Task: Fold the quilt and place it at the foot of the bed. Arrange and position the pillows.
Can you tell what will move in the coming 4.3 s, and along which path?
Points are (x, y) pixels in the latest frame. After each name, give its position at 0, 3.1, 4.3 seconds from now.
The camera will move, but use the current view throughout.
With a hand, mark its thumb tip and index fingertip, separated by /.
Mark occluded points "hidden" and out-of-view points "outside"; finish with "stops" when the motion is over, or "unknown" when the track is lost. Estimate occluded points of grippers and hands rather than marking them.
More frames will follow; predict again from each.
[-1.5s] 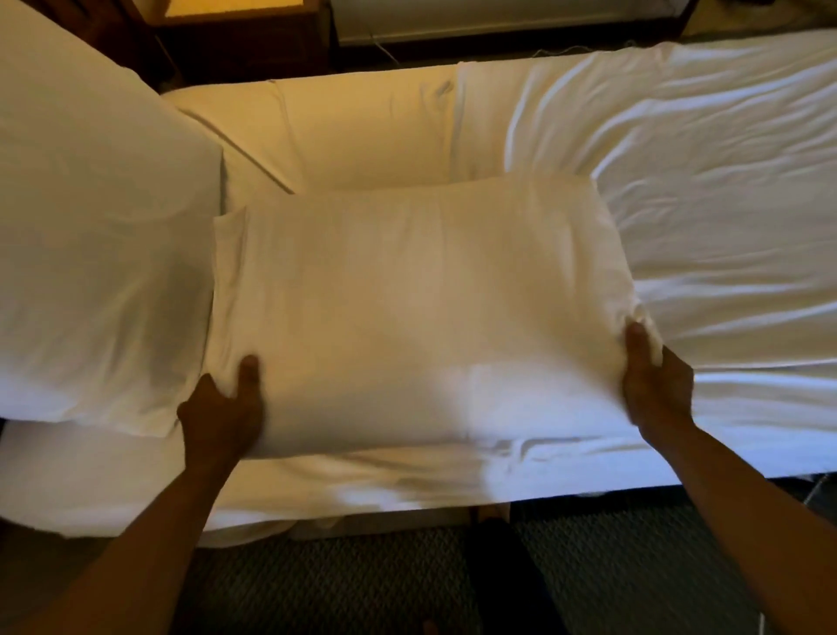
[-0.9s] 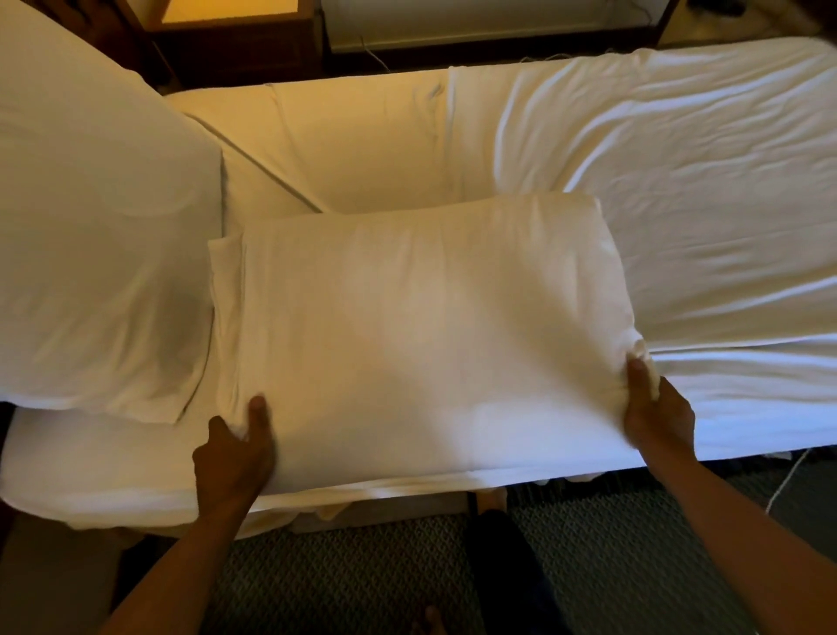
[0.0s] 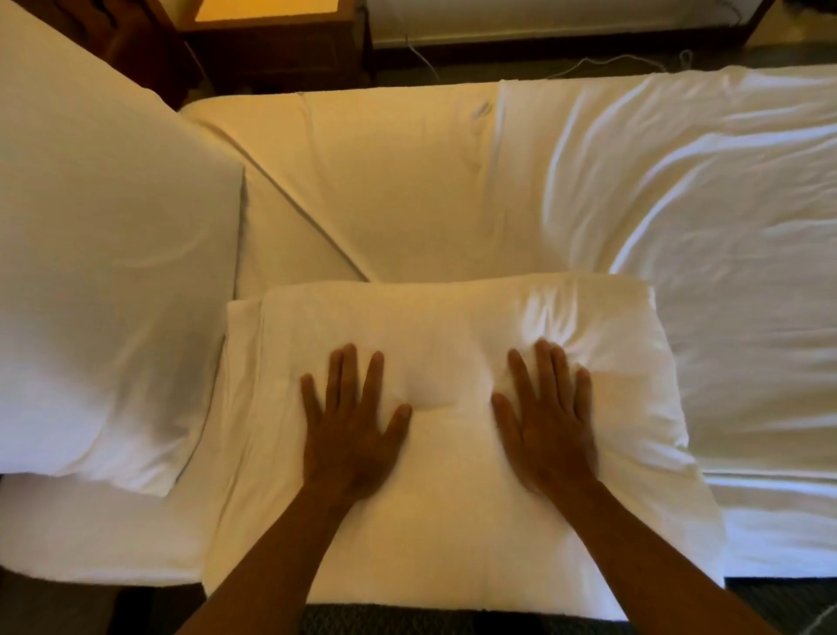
white pillow with hemmed case: (458, 443) (455, 272) (455, 272)
plump white pillow: (105, 275) (397, 105) (550, 133)
left hand: (401, 405)/(371, 352) (244, 26)/(237, 80) (523, 105)/(502, 75)
right hand: (502, 395)/(519, 351) (615, 27)/(608, 74) (608, 98)/(626, 77)

